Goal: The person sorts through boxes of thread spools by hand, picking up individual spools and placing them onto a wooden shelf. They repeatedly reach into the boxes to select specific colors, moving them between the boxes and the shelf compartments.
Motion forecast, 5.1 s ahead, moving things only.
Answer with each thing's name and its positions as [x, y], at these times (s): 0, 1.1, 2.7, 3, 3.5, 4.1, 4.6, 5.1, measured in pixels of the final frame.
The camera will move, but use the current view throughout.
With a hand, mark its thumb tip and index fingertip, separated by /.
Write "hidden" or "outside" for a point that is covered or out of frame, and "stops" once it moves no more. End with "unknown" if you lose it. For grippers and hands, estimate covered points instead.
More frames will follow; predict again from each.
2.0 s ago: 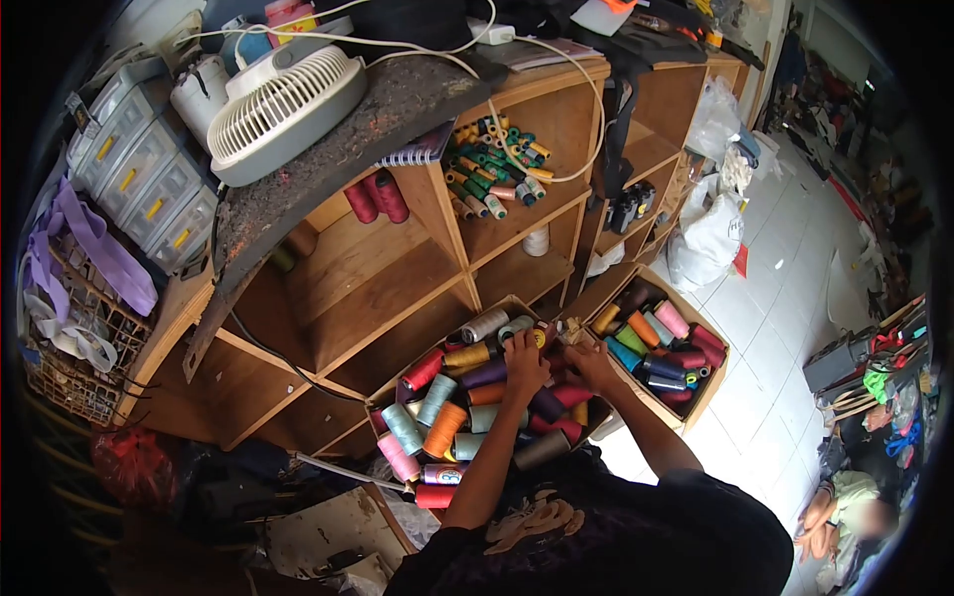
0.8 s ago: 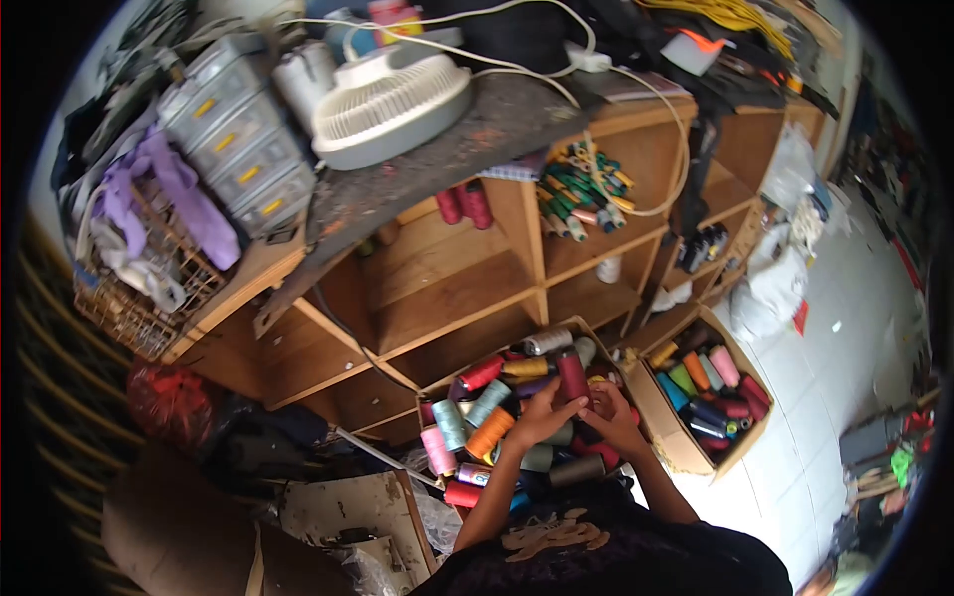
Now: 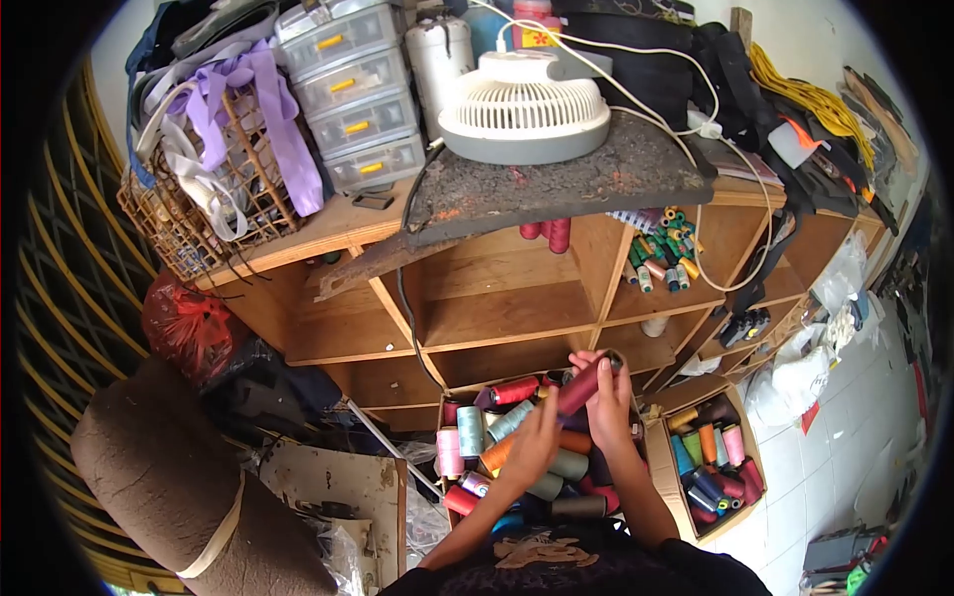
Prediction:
maroon thread spool: [583, 386] [568, 410] hidden hidden [542, 229] stops
left hand: [560, 430]/[550, 390] [575, 434]/[565, 395] [543, 247]/[535, 238] [538, 252]/[525, 237] [535, 410]/[527, 392] [468, 494]/[460, 475] [477, 509]/[462, 478] [480, 513]/[454, 479]
right hand: [605, 360]/[596, 351] [562, 375]/[564, 362] unknown

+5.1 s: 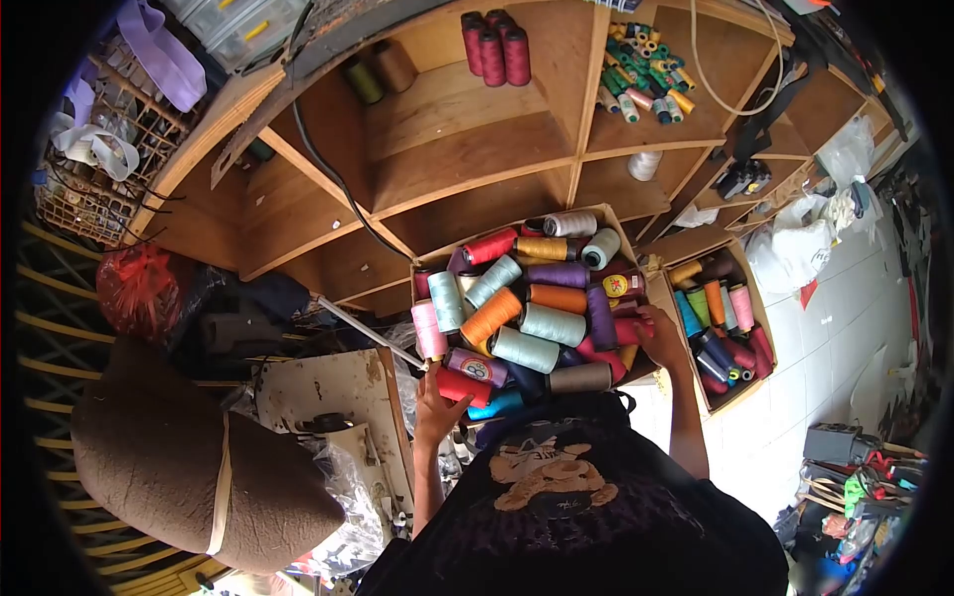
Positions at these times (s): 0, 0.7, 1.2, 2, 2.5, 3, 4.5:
maroon thread spool: [739, 355] [739, 355] [739, 355] [739, 355] [744, 357] [767, 346] hidden
left hand: [472, 397]/[438, 362] [472, 397]/[438, 358] [472, 399]/[438, 357] [469, 400]/[445, 354] [472, 402]/[438, 354] [461, 382]/[422, 337] [445, 55]/[436, 53]
right hand: [635, 327]/[640, 309] [642, 344]/[650, 317] [629, 358]/[636, 329] [749, 348]/[764, 343] [734, 353]/[747, 360] [767, 344]/[778, 347] [506, 174]/[511, 151]

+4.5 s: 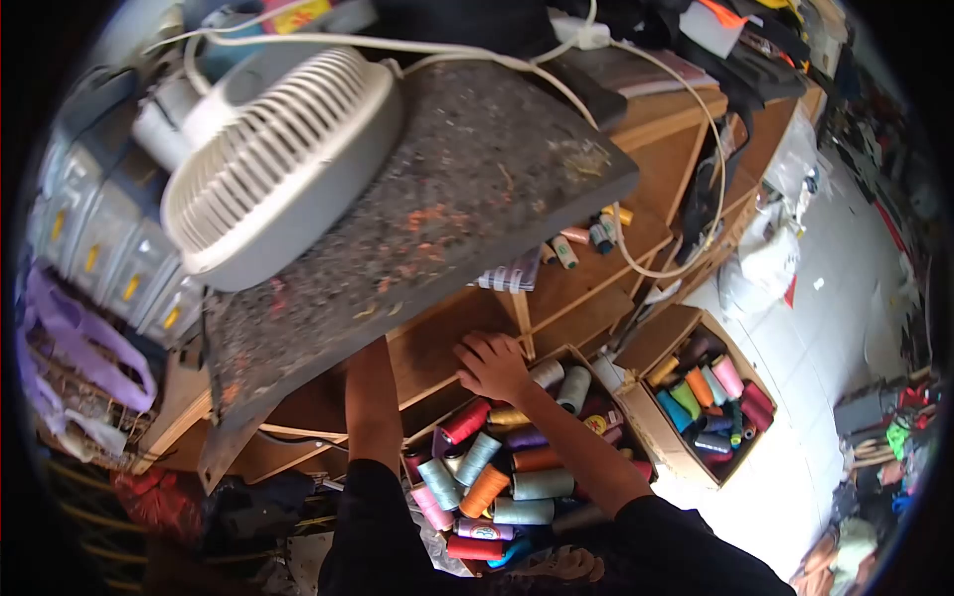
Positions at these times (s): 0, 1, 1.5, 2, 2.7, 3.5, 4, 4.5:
maroon thread spool: [756, 411] [756, 411] [756, 411] [758, 414] [739, 408] [432, 429] hidden hidden
left hand: [369, 240]/[360, 234] [523, 536]/[507, 510] [475, 545]/[463, 526] [481, 538]/[475, 522] [498, 527]/[489, 509] [454, 435]/[426, 405] [381, 259]/[363, 252] [385, 254]/[368, 244]
right hand: [459, 371]/[458, 349] [485, 405]/[482, 385] [697, 414]/[710, 403] [737, 432]/[760, 421] [749, 425]/[744, 424] [513, 442]/[516, 426] [447, 370]/[448, 343] [447, 379]/[444, 344]

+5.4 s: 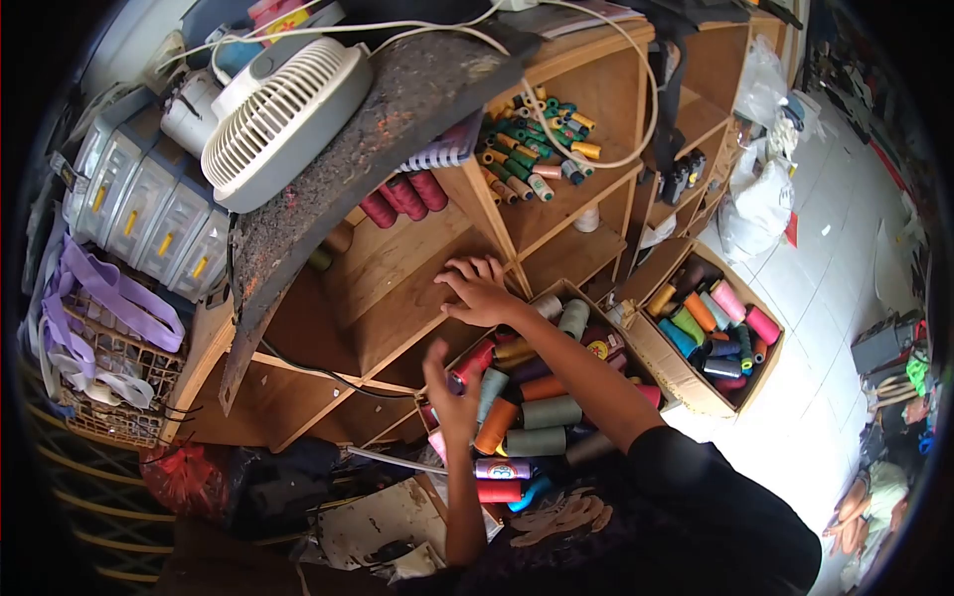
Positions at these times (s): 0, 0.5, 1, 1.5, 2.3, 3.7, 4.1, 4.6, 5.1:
maroon thread spool: [730, 383] [730, 383] [731, 386] [733, 384] [738, 389] [524, 453] [527, 466] [522, 447] [478, 453]
left hand: [472, 364]/[439, 344] [457, 470]/[429, 457] [476, 462]/[454, 442] [482, 459]/[464, 438] [484, 459]/[467, 442] [538, 436]/[530, 417] [441, 427]/[443, 420] [519, 424]/[517, 400] [492, 421]/[469, 414]
right hand: [445, 312]/[439, 281] [574, 359]/[563, 349] [729, 389]/[729, 384] [712, 394]/[709, 384] [727, 389]/[737, 380] [560, 451]/[561, 434] [560, 456]/[567, 441] [563, 449]/[561, 431] [553, 464]/[547, 415]

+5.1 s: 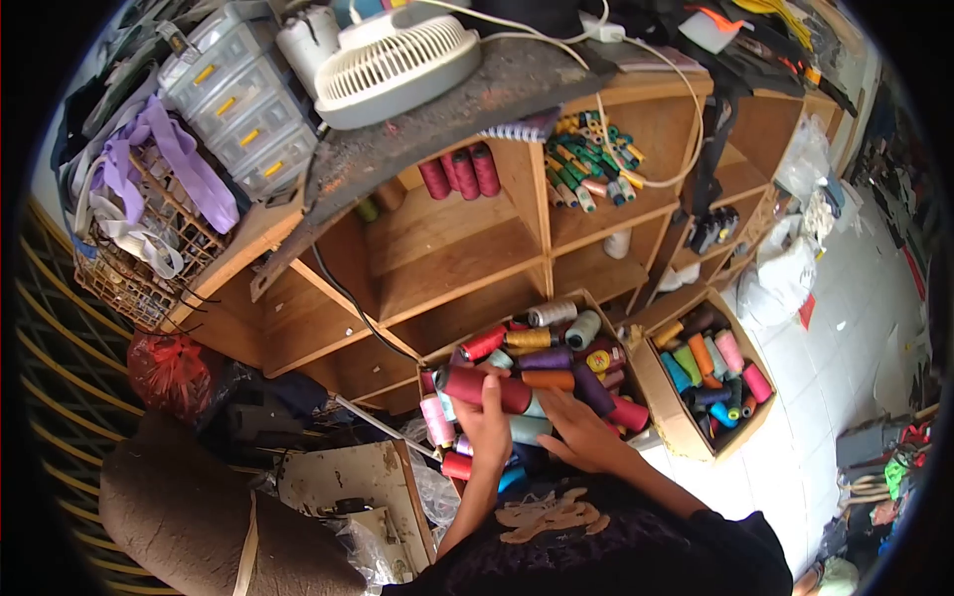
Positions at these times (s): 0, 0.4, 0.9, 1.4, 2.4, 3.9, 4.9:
maroon thread spool: [486, 389] [481, 392] [535, 418] [521, 396] [440, 206] [447, 203] [449, 187]
left hand: [498, 377]/[479, 367] [495, 382]/[473, 372] [553, 421]/[533, 394] [539, 415]/[526, 389] [455, 193]/[439, 191] [453, 194]/[432, 183] [491, 426]/[468, 405]
right hand: [540, 440]/[546, 392] [536, 438]/[536, 395] [537, 449]/[530, 409] [537, 423]/[538, 384] [472, 260]/[475, 241] [472, 263]/[474, 240] [470, 268]/[471, 248]

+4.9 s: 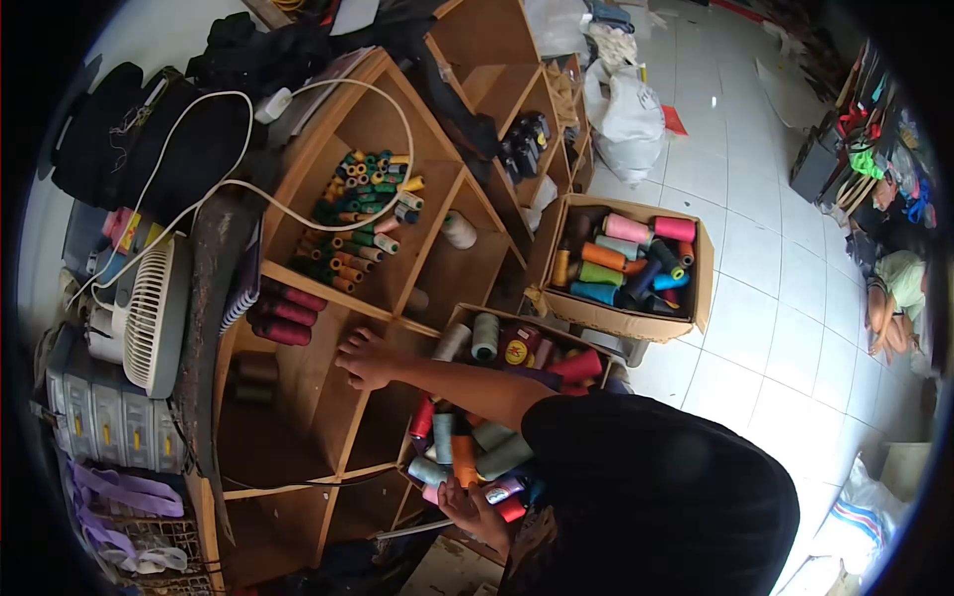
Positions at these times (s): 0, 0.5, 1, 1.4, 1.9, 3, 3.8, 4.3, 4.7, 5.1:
left hand: [468, 486]/[438, 484] [456, 508]/[434, 480] outside outside outside [539, 466]/[506, 447] [565, 465]/[542, 444] [564, 459]/[542, 437] [548, 465]/[517, 447] [535, 478]/[494, 454]
right hand: [351, 381]/[339, 365] [625, 394]/[616, 390] [601, 388]/[595, 385] [574, 399]/[567, 397] [562, 396]/[554, 394] [568, 379]/[557, 362] [672, 326]/[673, 304] [647, 279]/[649, 279] [620, 292]/[637, 266] [591, 300]/[600, 273]

